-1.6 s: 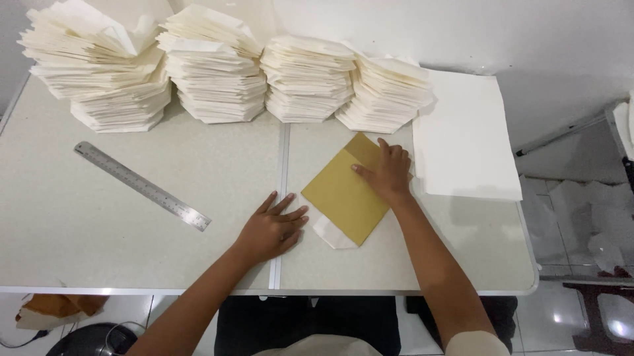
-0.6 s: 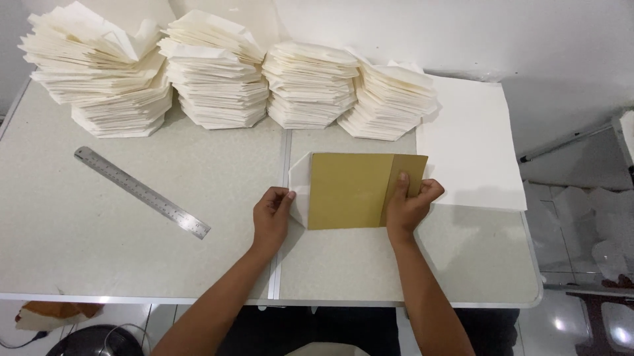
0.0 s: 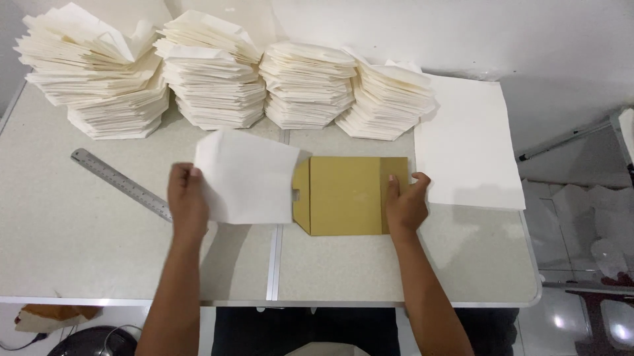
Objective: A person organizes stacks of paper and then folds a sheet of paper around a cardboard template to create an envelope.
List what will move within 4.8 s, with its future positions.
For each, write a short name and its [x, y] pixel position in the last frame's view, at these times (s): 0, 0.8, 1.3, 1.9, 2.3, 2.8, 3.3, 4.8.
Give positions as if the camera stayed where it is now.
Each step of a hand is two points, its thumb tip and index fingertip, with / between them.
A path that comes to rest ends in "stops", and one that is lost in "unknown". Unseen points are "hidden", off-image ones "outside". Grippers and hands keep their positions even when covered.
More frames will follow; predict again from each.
tan cardboard template: [352, 196] [336, 197] stops
folded white paper envelope: [246, 180] [340, 246] [336, 249] [340, 248] [341, 248] [337, 248] [325, 128] [299, 75]
left hand: [190, 171]/[198, 170] [324, 197]/[324, 196] [323, 193]/[319, 191] [308, 192]/[302, 189] [306, 192]/[301, 188] [303, 189]/[300, 186] [282, 167]/[285, 178] [291, 168]/[294, 175]
right hand: [394, 178]/[413, 177] [377, 189]/[375, 186] [321, 232]/[332, 198] [336, 220]/[354, 196] [334, 219]/[339, 184] [331, 223]/[339, 189] [353, 107]/[360, 86] [296, 103]/[290, 76]

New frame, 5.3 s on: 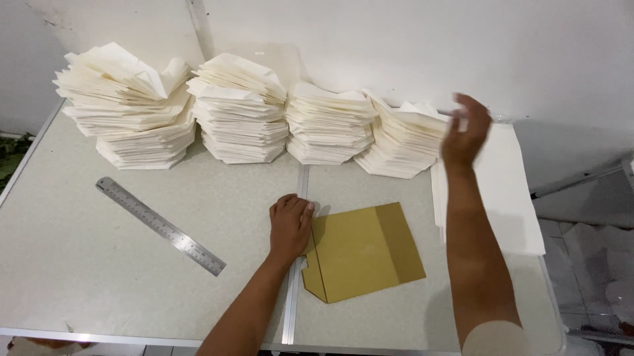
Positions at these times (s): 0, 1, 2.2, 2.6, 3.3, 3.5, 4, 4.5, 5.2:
right hand: [457, 110]/[456, 97] [455, 125]/[441, 125] [367, 136]/[379, 122] [389, 126]/[392, 124] [440, 118]/[435, 123] [464, 115]/[436, 122] [408, 126]/[429, 124] [404, 128]/[424, 124] [403, 126]/[420, 124]

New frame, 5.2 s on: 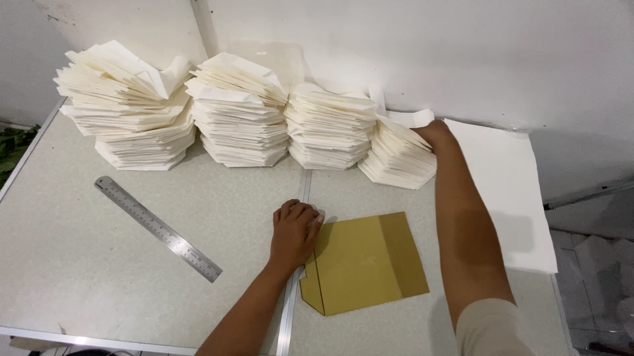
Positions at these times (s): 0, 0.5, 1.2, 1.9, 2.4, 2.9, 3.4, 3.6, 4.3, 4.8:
right hand: [410, 131]/[429, 129] [419, 130]/[436, 129] [438, 126]/[439, 128] [472, 121]/[466, 119] [457, 205]/[494, 204] [445, 210]/[465, 222] [448, 208]/[467, 221] [449, 208]/[465, 221] [512, 221]/[553, 214] [512, 217]/[547, 205]

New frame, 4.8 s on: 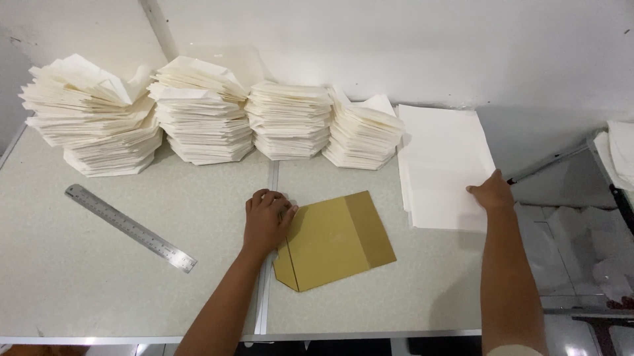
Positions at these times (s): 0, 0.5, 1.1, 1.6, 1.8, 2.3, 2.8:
tan cardboard template: [333, 241] [333, 241] [328, 255] [304, 257] stops
flat white paper sheet: [450, 166] [448, 166] [470, 156] [305, 192] [290, 250] [298, 238] [285, 244]
left hand: [295, 207]/[289, 208] [294, 212]/[289, 208] [304, 221]/[289, 228] [245, 183]/[260, 174] [216, 177]/[235, 162] [220, 185]/[226, 176] [312, 274]/[308, 232]
right hand: [468, 186]/[498, 172] [471, 189]/[506, 184] [507, 177]/[500, 184] [321, 245]/[312, 246] [348, 235]/[334, 241] [359, 201]/[354, 208] [351, 205]/[348, 205]

